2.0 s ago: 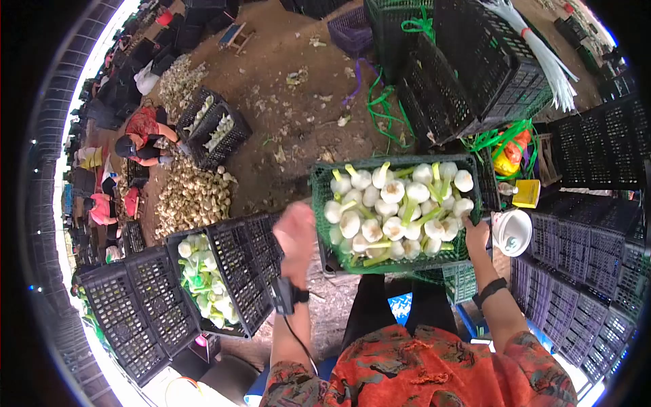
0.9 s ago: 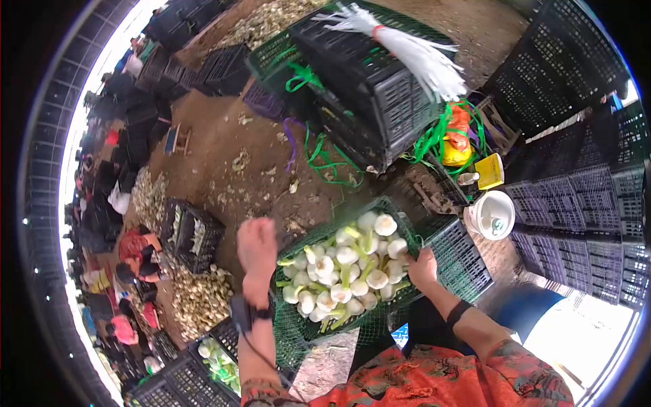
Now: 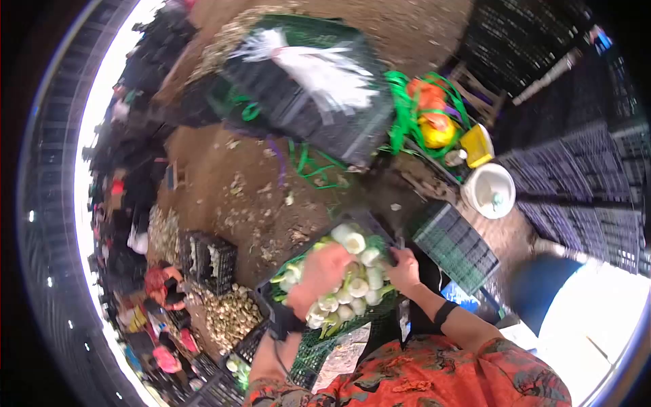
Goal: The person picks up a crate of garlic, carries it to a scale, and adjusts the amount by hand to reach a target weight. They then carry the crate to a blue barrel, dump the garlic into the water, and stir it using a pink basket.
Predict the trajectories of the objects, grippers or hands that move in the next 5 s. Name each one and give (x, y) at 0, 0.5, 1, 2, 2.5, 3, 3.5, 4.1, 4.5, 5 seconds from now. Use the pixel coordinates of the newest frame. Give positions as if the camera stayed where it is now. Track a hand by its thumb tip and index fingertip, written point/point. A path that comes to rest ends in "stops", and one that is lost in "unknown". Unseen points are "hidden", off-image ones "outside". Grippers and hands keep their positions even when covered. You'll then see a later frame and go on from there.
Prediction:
green mesh bag: (344, 290) (336, 283) (322, 316) (305, 330) (296, 335) (304, 331) (305, 333) (316, 332) (309, 325) (309, 317)
white zip tie: hidden hidden hidden (352, 299) (377, 296) (367, 306) (372, 289) (378, 279) (357, 296) (355, 293)
left hand: (352, 260)/(345, 263) (289, 342)/(266, 350) (249, 357)/(245, 355) (314, 305)/(348, 289) (324, 310)/(326, 306) (320, 324)/(294, 313) (318, 318)/(315, 312) (325, 322)/(321, 320) (305, 332)/(299, 328) (298, 335)/(339, 339)
right hand: (386, 263)/(393, 249) (391, 253)/(395, 253) (379, 280)/(382, 279) (334, 321)/(335, 316) (335, 327)/(320, 299) (328, 323)/(328, 319) (319, 314)/(302, 302) (328, 316)/(325, 314) (315, 329)/(313, 324) (310, 327)/(316, 324)

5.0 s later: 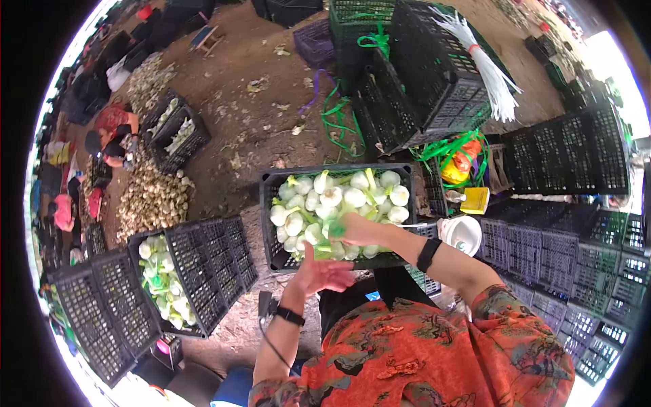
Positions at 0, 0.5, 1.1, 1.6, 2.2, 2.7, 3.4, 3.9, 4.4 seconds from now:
green mesh bag: (337, 229) (319, 260) (339, 259) (332, 260) (331, 261) (360, 250) (359, 244) (348, 264) (358, 248)
white zip tie: (409, 226) (389, 245) (408, 232) (448, 252) (379, 189) hidden hidden hidden hidden
left hand: (311, 242)/(346, 268) (337, 212)/(362, 240) (355, 231)/(359, 237) (354, 234)/(354, 247) (355, 238)/(355, 246) (352, 250)/(355, 241) (357, 252)/(360, 245) (356, 242)/(357, 248) (346, 228)/(351, 232)
right hand: (333, 240)/(335, 240) (329, 265)/(325, 253) (370, 233)/(375, 241) (430, 256)/(426, 261) (361, 218)/(364, 222) (304, 258)/(296, 254) (317, 241)/(313, 241) (371, 232)/(376, 238) (402, 222)/(400, 217)

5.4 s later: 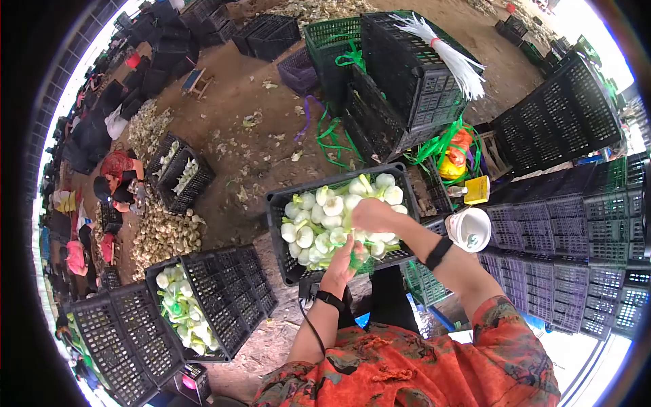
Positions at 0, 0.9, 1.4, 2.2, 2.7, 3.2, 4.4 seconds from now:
green mesh bag: (359, 260) (358, 256) (364, 257) (353, 259) (348, 264) (337, 259) (341, 253)
white zip tie: (353, 234) (366, 235) (350, 233) (328, 230) (342, 248) (346, 234) (351, 233)
left hand: (351, 236)/(360, 244) (349, 239)/(365, 239) (363, 258)/(359, 242) (352, 235)/(365, 234) (349, 235)/(359, 234) (344, 237)/(340, 231) (336, 232)/(336, 235)
right hand: (360, 223)/(363, 222) (375, 215)/(372, 222) (363, 231)/(363, 228) (351, 238)/(350, 238) (354, 240)/(354, 236) (353, 237)/(351, 228) (358, 237)/(354, 232)

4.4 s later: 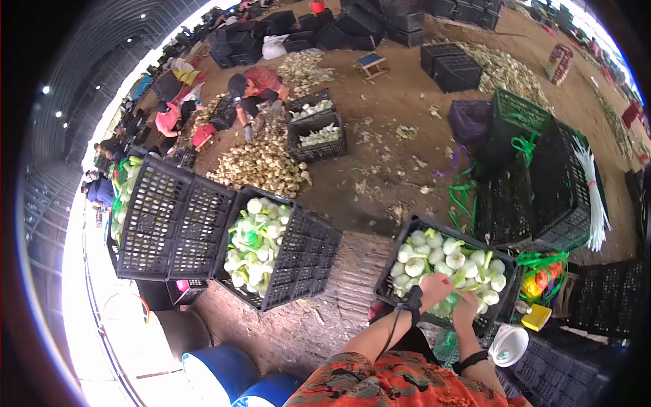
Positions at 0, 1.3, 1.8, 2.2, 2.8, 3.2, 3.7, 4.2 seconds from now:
black crate of garlic: (448, 272) (450, 277) (439, 266) (277, 232) (216, 241) (214, 231) (217, 241) (212, 240)
green mesh bag: (448, 302) (208, 238) stops
white zip tie: (458, 291) (208, 226) stops
left hand: (451, 284)/(447, 285) (404, 255)/(394, 254) (380, 248)/(377, 248) (219, 278)/(221, 274) (194, 298)/(193, 301) (191, 291)/(189, 291) (200, 297)/(196, 299) (193, 293)/(190, 292)
right hand: (458, 297)/(458, 291) (490, 309)/(495, 302) (513, 287)/(512, 280) (356, 173)/(356, 160) (232, 179)/(235, 178) (237, 171)/(238, 169) (233, 176)/(236, 172) (230, 176)/(235, 170)

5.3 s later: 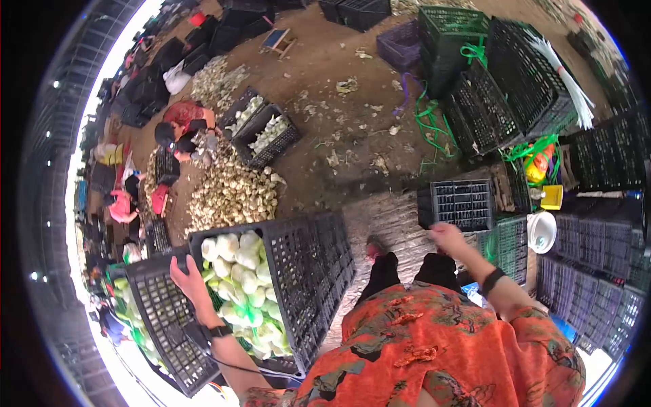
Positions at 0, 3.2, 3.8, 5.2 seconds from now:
empty crate lined with green mesh: (503, 251) (539, 256) (440, 304) (462, 326)
left hand: (188, 257)/(174, 257) (471, 277)/(477, 235) (405, 336)/(408, 330) (412, 339)/(411, 334)
right hand: (428, 234)/(431, 232) (556, 292)/(555, 280) (493, 343)/(488, 340) (469, 395)/(468, 388)

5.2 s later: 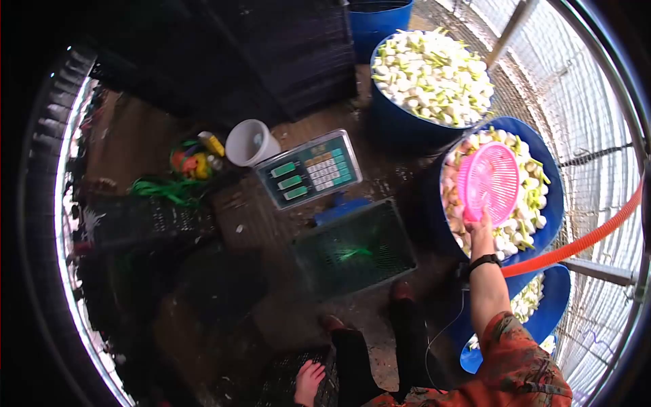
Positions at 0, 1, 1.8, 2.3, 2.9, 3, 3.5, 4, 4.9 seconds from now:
pink plastic basket: (488, 184) (542, 392) (547, 320) (519, 302) (483, 295) (484, 301) (495, 304) (515, 316) (501, 349)
scoop of garlic bulbs: hidden hidden hidden hidden hidden hidden (493, 302) (511, 318) (498, 351)
left hand: (309, 367)/(311, 361) (345, 336)/(346, 330) (504, 312)/(500, 293) (503, 303)/(501, 297) (501, 305)/(500, 301) (501, 304)/(499, 300) (501, 302)/(502, 296) (503, 302)/(503, 292) (487, 320)/(492, 312)
right hand: (486, 202)/(473, 206) outside/(523, 405) (535, 332)/(551, 329) (516, 318)/(526, 306) (482, 308)/(479, 309) (485, 312)/(483, 311) (498, 323)/(498, 313) (519, 339)/(519, 329) (501, 378)/(502, 363)

